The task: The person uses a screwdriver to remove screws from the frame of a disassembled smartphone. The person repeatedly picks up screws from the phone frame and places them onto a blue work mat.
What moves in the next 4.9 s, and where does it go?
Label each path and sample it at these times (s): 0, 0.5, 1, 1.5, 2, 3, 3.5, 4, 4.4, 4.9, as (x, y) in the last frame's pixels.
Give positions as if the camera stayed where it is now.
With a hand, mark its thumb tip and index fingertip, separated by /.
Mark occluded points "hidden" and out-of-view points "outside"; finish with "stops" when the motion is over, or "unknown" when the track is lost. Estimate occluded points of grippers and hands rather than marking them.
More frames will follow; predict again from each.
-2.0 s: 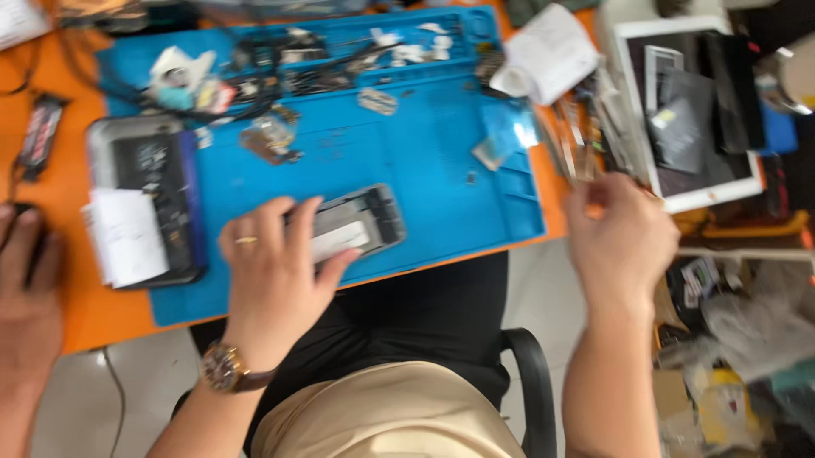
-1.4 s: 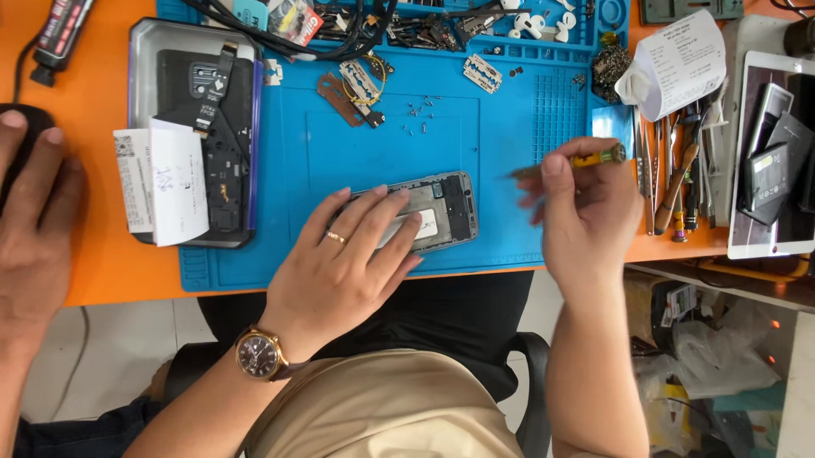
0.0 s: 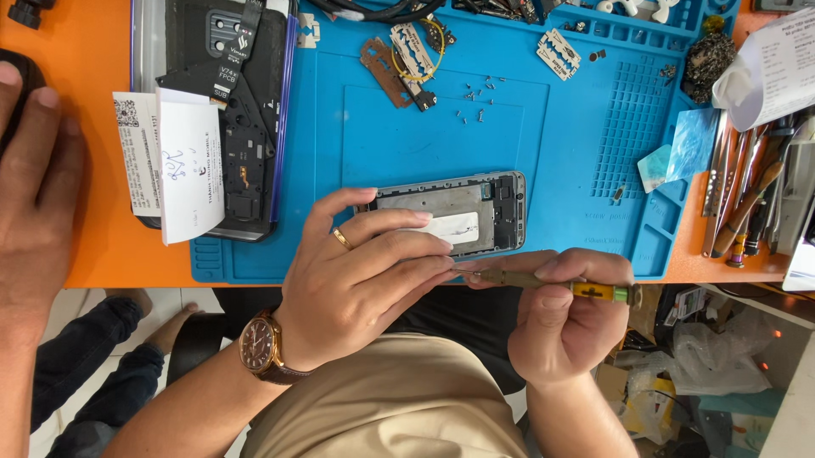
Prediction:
yellow-handled precision screwdriver: (550, 284) (544, 290) (543, 297) (536, 296) (572, 306) hidden hidden hidden (561, 242) (570, 135)
left hand: (450, 270)/(444, 266) (450, 269)/(442, 270) (452, 272)/(443, 269) (451, 269)/(441, 272) (478, 303)/(457, 255) (473, 291)/(465, 241) (472, 284)/(473, 235) (470, 283)/(475, 236) (474, 279)/(479, 231) (474, 271)/(474, 231)
right hand: (557, 290)/(554, 274) (544, 298)/(546, 279) (543, 305)/(545, 285) (532, 303)/(538, 286) (571, 309)/(570, 296) (543, 236)/(544, 268) (531, 229)/(570, 264) (507, 239)/(575, 272) (541, 241)/(563, 252) (561, 127)/(559, 126)

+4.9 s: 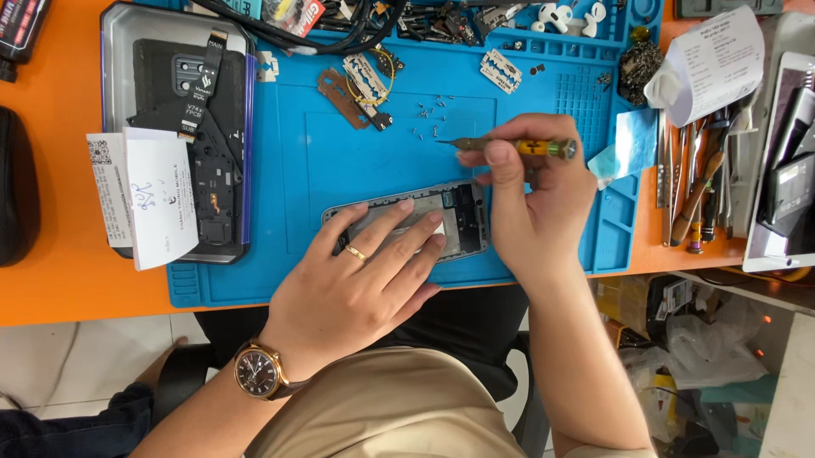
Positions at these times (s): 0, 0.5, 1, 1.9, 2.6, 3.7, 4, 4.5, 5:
yellow-handled precision screwdriver: (509, 146) (497, 146) (494, 265) (504, 299) (516, 316) (558, 221) (541, 208) (528, 197) (518, 197)
left hand: (441, 279)/(437, 242) (409, 254)/(407, 244) (410, 285)/(412, 266) (403, 297)/(405, 283) (399, 295)/(407, 280) (411, 268)/(411, 263) (410, 265)/(413, 262) (413, 269)/(413, 262) (405, 274)/(409, 263)
right hand: (498, 140)/(501, 139) (489, 142)/(489, 138) (510, 270)/(492, 257) (524, 306)/(513, 289) (536, 335)/(533, 316) (550, 218)/(545, 205) (529, 206)/(531, 194) (505, 199)/(503, 193) (487, 189)/(510, 177)

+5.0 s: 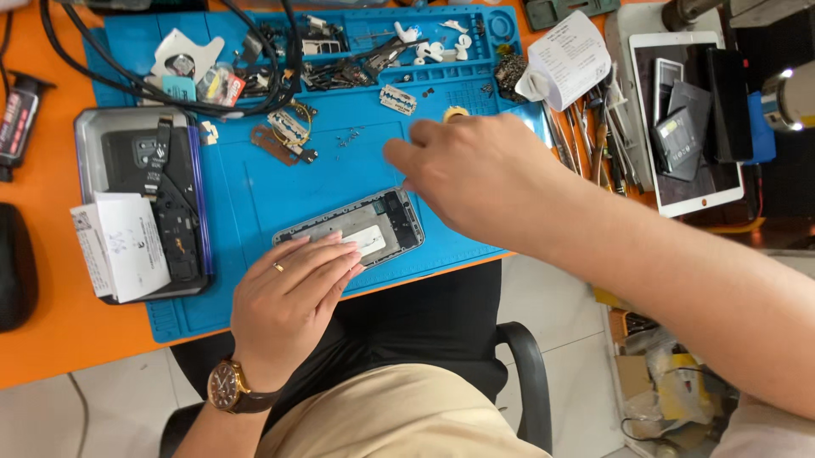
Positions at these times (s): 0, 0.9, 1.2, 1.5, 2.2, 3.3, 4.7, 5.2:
yellow-handled precision screwdriver: (429, 180) (422, 185) (436, 195) (454, 208) (412, 247) (420, 245) hidden hidden
left hand: (356, 265)/(357, 255) (355, 260)/(351, 252) (350, 257)/(351, 247) (358, 258)/(352, 252) (358, 264)/(351, 255) (344, 268)/(338, 258) (314, 260)/(312, 254) (319, 263)/(317, 249)
right hand: (408, 182)/(423, 169) (413, 187)/(444, 187) (413, 183)/(434, 192) (445, 201)/(449, 201) (405, 245)/(414, 237) (412, 247)/(419, 239) (395, 269)/(417, 241) (426, 292)/(396, 243)

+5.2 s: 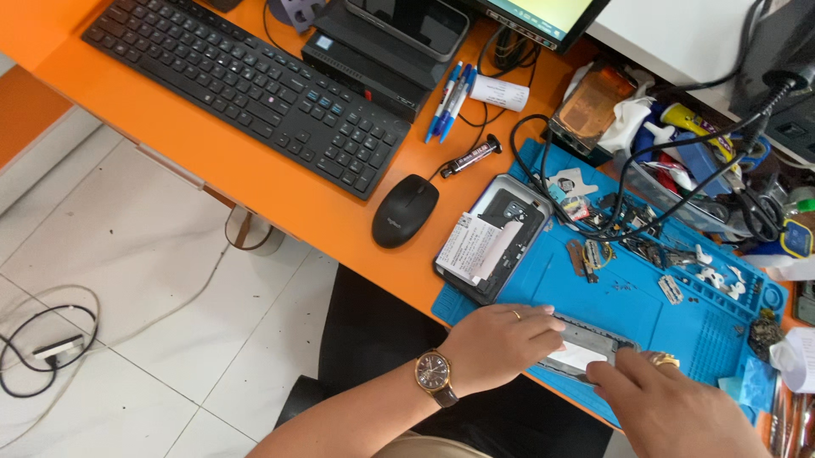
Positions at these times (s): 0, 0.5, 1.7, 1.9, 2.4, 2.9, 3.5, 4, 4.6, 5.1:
yellow-handled precision screwdriver: hidden (591, 380) (627, 382) (626, 382) (627, 406) (578, 392) hidden hidden hidden (586, 379)
left hand: (551, 350)/(559, 340) (555, 347)/(550, 339) (564, 344)/(564, 340) (565, 343)/(563, 341) (568, 338)/(565, 333) (545, 355)/(548, 347) (523, 356)/(519, 361) (528, 371)/(522, 358) (526, 361)/(521, 356) (536, 356)/(525, 350)
right hand: (589, 438)/(590, 380) (596, 388)/(615, 396) (628, 383)/(624, 378) (625, 380)/(621, 376) (628, 409)/(623, 400) (553, 384)/(564, 381) (537, 373)/(572, 383) (538, 368)/(587, 398) (553, 381)/(558, 372) (584, 377)/(578, 373)

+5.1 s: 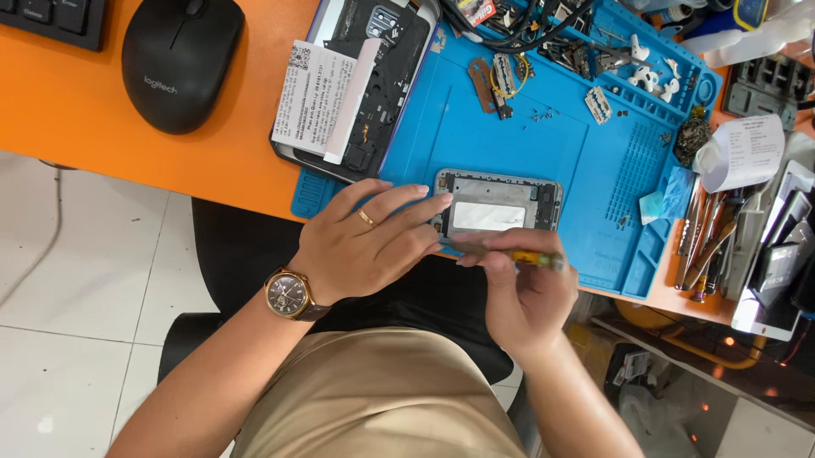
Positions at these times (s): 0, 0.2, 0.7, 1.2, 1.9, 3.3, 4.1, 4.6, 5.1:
yellow-handled precision screwdriver: (503, 253) (519, 263) (531, 269) (513, 265) (502, 221) hidden hidden (652, 170) (600, 139)
left hand: (443, 238)/(429, 232) (448, 240)/(431, 232) (444, 231)/(444, 223) (441, 236)/(440, 224) (457, 255)/(436, 218) (445, 265)/(455, 219) (454, 264)/(466, 217) stops
right hand: (499, 255)/(494, 245) (538, 265)/(527, 259) (535, 272)/(532, 265) (514, 270)/(515, 258) (496, 221)/(500, 211) (462, 207)/(455, 197) (468, 201)/(478, 204) (644, 157)/(642, 160) (593, 132)/(593, 134)

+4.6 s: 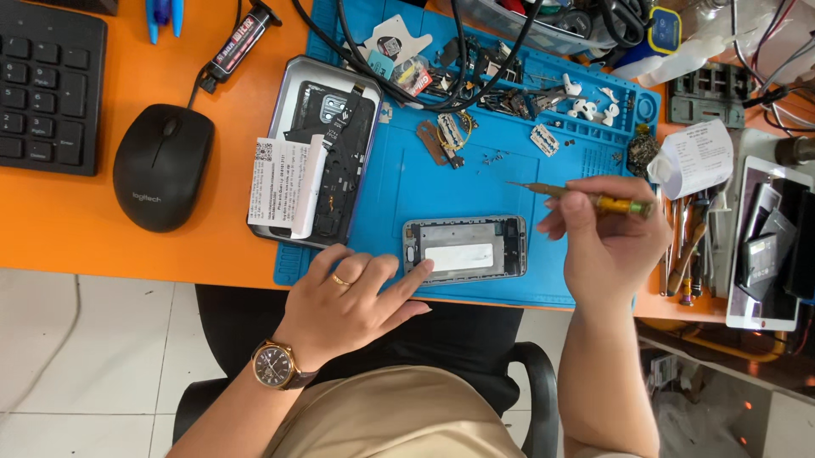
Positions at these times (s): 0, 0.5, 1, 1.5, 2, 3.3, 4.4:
yellow-handled precision screwdriver: (583, 197) (538, 172) (518, 251) (498, 267) (502, 263) hidden (563, 163)
right hand: (573, 188)/(574, 188) (529, 168)/(533, 167) (509, 255)/(514, 243) (487, 269)/(495, 261) (491, 264)/(498, 255) (458, 235)/(502, 238) (561, 155)/(558, 156)

